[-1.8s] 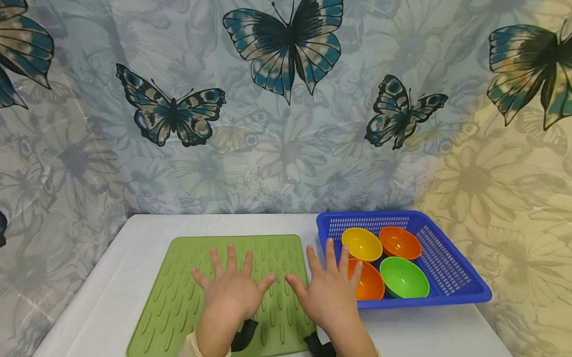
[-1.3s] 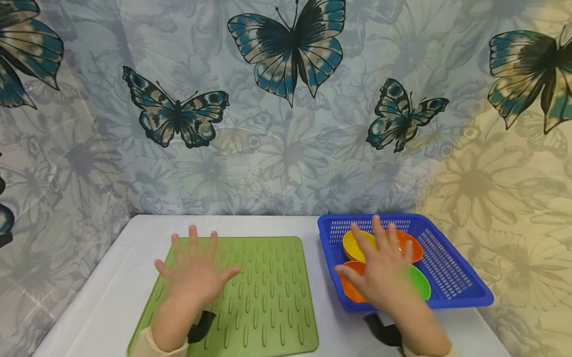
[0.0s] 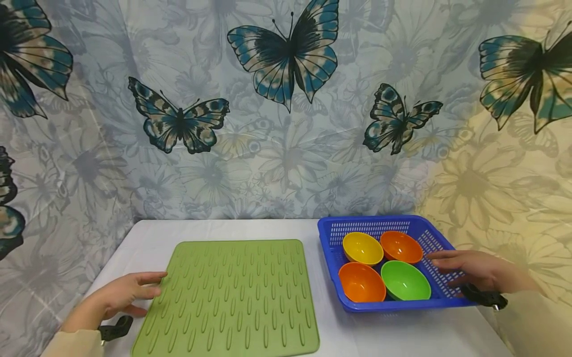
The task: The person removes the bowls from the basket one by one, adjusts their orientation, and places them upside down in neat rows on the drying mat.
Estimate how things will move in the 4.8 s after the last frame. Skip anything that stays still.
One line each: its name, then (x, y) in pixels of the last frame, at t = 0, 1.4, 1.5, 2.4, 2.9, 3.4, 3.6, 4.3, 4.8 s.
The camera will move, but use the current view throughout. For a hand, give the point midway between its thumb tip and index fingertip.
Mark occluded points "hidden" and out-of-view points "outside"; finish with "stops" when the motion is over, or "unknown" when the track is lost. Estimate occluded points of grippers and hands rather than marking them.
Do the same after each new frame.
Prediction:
green plastic bowl: (406, 282) (405, 280) (406, 280) (410, 274) (402, 266) (384, 258) (379, 259) (349, 270) (331, 272)
left hand: (169, 283) (163, 295) (164, 295) (163, 295) (163, 295) (162, 295) (163, 294) (164, 294) (231, 258)
right hand: (442, 262) (425, 277) (426, 277) (431, 269) (428, 260) (411, 254) (405, 257) (378, 262) (361, 263)

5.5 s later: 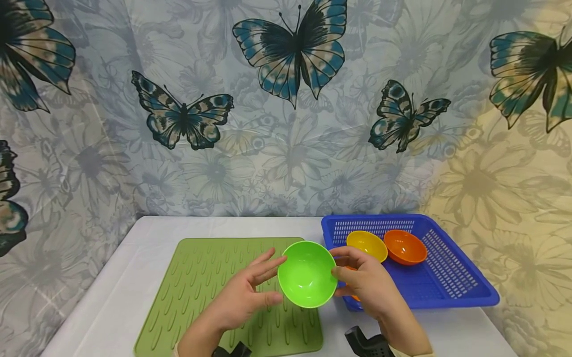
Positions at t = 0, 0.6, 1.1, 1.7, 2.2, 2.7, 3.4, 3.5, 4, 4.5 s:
green plastic bowl: (307, 275) (295, 267) (286, 261) (288, 258) (289, 269) (292, 278) (296, 281) (297, 275) (297, 261) (283, 262)
left hand: (292, 278) (284, 263) (277, 260) (289, 283) (281, 295) (288, 307) (299, 311) (306, 303) (296, 271) (288, 268)
right hand: (337, 263) (325, 259) (315, 260) (323, 258) (319, 266) (316, 267) (319, 264) (320, 260) (313, 250) (298, 260)

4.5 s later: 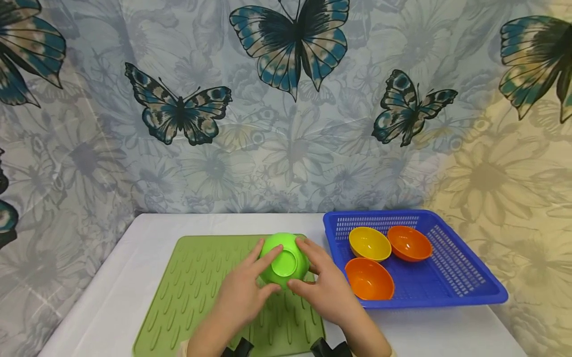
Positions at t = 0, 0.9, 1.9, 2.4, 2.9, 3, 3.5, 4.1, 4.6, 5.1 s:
green plastic bowl: (284, 261) (214, 237) (196, 246) stops
left hand: (290, 268) (216, 234) (197, 241) stops
right hand: (300, 259) (230, 234) (211, 243) (211, 245) (217, 246) (220, 243) (258, 215) (382, 226) (397, 261) (385, 266)

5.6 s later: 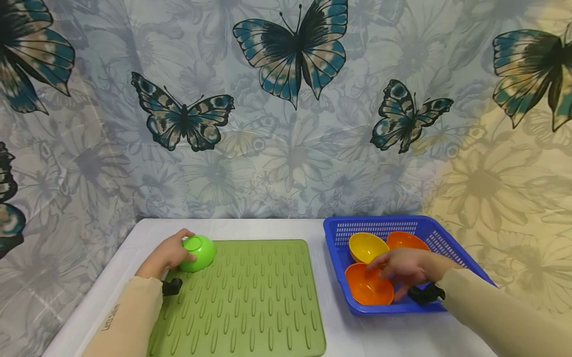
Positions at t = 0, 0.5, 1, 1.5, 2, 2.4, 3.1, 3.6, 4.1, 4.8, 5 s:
orange plastic bowl: (369, 285) (371, 284) (377, 266) (375, 276) (355, 287) (322, 287) (303, 280) (290, 278) (293, 288) (301, 308) (300, 313)
left hand: (201, 249) (200, 249) (200, 249) (200, 248) (254, 251) (285, 272) (291, 272) (283, 273) (289, 293) (291, 339) (289, 344)
right hand: (383, 277) (392, 277) (397, 262) (395, 268) (375, 278) (344, 276) (327, 271) (344, 250) (346, 252) (325, 279) (323, 286)

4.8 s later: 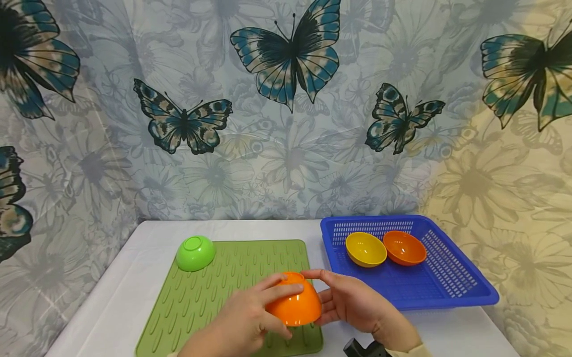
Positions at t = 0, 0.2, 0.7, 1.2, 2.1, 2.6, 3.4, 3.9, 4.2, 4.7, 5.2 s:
orange plastic bowl: (294, 299) (294, 305) (294, 312) (294, 312) (285, 286) (284, 264) (287, 253) stops
left hand: (287, 333) (284, 338) (286, 349) (300, 354) (295, 287) (289, 264) (288, 250) stops
right hand: (319, 275) (318, 282) (312, 291) (312, 292) (300, 275) (296, 261) (298, 251) stops

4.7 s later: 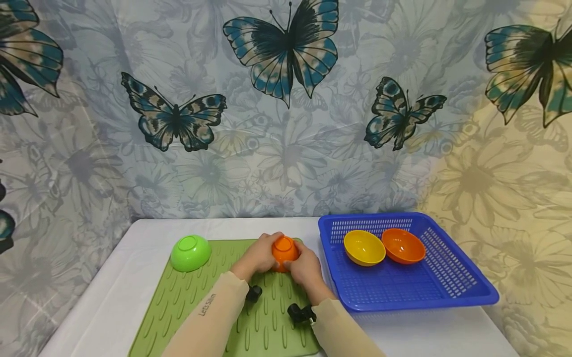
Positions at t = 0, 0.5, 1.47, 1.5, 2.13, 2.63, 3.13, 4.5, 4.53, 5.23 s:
orange plastic bowl: (403, 246) (403, 246) (403, 246) (403, 246) (403, 246) (404, 247) hidden (360, 260) (357, 262) (312, 283)
left hand: (288, 250) (289, 250) (290, 251) (290, 251) (290, 251) (289, 250) (289, 251) (296, 240) (297, 242) (299, 273)
right hand: (297, 251) (298, 253) (391, 210) (397, 210) (425, 235) (421, 247) unknown

